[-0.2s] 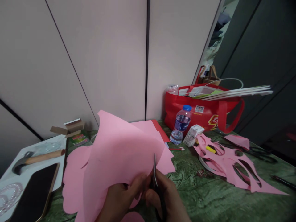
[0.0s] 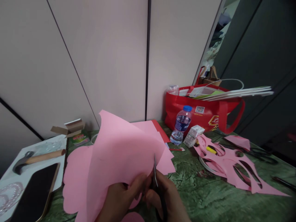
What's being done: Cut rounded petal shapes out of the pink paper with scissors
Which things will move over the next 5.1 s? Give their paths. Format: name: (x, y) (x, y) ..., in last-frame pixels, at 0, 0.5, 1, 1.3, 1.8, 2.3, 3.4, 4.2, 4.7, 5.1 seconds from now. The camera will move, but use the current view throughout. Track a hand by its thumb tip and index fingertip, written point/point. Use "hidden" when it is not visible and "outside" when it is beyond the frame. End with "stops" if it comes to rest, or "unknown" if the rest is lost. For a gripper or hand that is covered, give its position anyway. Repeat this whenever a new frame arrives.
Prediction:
pink paper sheet: (123, 155) (124, 153) (124, 153) (126, 152) (126, 152) (127, 151) hidden (130, 149) stops
right hand: (143, 192)/(147, 193) (140, 192)/(147, 194) (139, 197)/(146, 191) (140, 196)/(147, 193) (141, 195)/(145, 193) (140, 195)/(146, 196) (139, 201)/(147, 193) (139, 197)/(146, 194) (137, 198)/(145, 198) (137, 200)/(144, 193)

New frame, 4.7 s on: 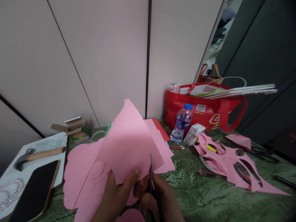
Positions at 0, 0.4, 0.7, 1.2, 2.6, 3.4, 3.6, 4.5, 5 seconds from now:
left hand: (140, 166)/(137, 187) (140, 168)/(134, 179) unknown
right hand: (136, 195)/(144, 195) (136, 197)/(143, 190) (134, 198)/(144, 193) (135, 196)/(144, 193) (140, 197)/(142, 191) (138, 205)/(142, 187) (141, 199)/(141, 187) (143, 196)/(142, 188) (140, 193)/(145, 192)

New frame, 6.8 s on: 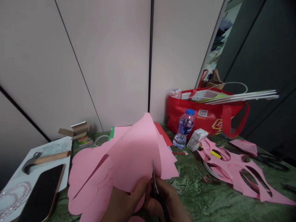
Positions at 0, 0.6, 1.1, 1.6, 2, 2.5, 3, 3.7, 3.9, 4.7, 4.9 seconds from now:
left hand: (143, 174)/(146, 178) (145, 175)/(145, 177) (142, 172)/(142, 183) (144, 175)/(144, 178) (144, 175)/(141, 177) (143, 175)/(143, 184) (145, 176)/(145, 183) (145, 177)/(144, 180) (144, 179)/(144, 184) (145, 177)/(145, 186) (144, 176)/(145, 182)
right hand: (143, 204)/(150, 201) (142, 201)/(150, 202) (139, 205)/(147, 205) (143, 208)/(148, 199) (143, 207)/(148, 202) (140, 204)/(149, 202) (143, 207)/(147, 197) (142, 211)/(146, 198) (146, 209)/(144, 196) (143, 207)/(150, 201) (142, 207)/(151, 203)

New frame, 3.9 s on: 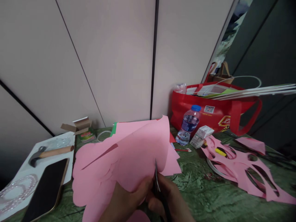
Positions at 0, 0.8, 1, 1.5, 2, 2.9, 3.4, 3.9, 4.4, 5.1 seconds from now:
pink paper sheet: (142, 152) (142, 152) (142, 153) (143, 152) (145, 155) (145, 155) (145, 155) (147, 157) stops
left hand: (147, 176)/(146, 181) (147, 174)/(147, 183) (146, 173)/(147, 179) (148, 170)/(148, 186) (149, 173)/(151, 177) (147, 174)/(149, 177) (146, 174)/(148, 181) (149, 172)/(148, 175) (150, 174)/(150, 174) (148, 176)/(149, 180)
right hand: (148, 207)/(147, 193) (145, 205)/(152, 198) (144, 205)/(153, 200) (143, 201)/(150, 198) (152, 202)/(148, 192) (145, 204)/(153, 198) (144, 202)/(151, 200) (146, 199)/(148, 193) (148, 205)/(152, 192) (145, 201)/(153, 198)

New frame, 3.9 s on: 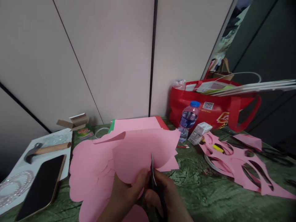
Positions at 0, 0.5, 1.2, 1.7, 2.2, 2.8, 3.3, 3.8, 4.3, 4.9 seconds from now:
pink paper sheet: (144, 152) (146, 152) (146, 152) (148, 152) (148, 155) (148, 155) (149, 155) (149, 155) (150, 157) (152, 156)
left hand: (145, 168)/(145, 170) (147, 170)/(147, 169) (145, 171)/(146, 175) (143, 167)/(143, 173) (145, 169)/(146, 169) (146, 171)/(146, 170) (144, 171)/(147, 170) (143, 170)/(142, 179) (147, 170)/(146, 175) (146, 168)/(145, 169)
right hand: (142, 194)/(144, 188) (144, 199)/(148, 187) (141, 196)/(150, 193) (141, 196)/(147, 193) (142, 201)/(148, 190) (140, 201)/(148, 190) (142, 199)/(150, 193) (142, 193)/(149, 194) (142, 193)/(147, 196) (140, 200)/(147, 185)

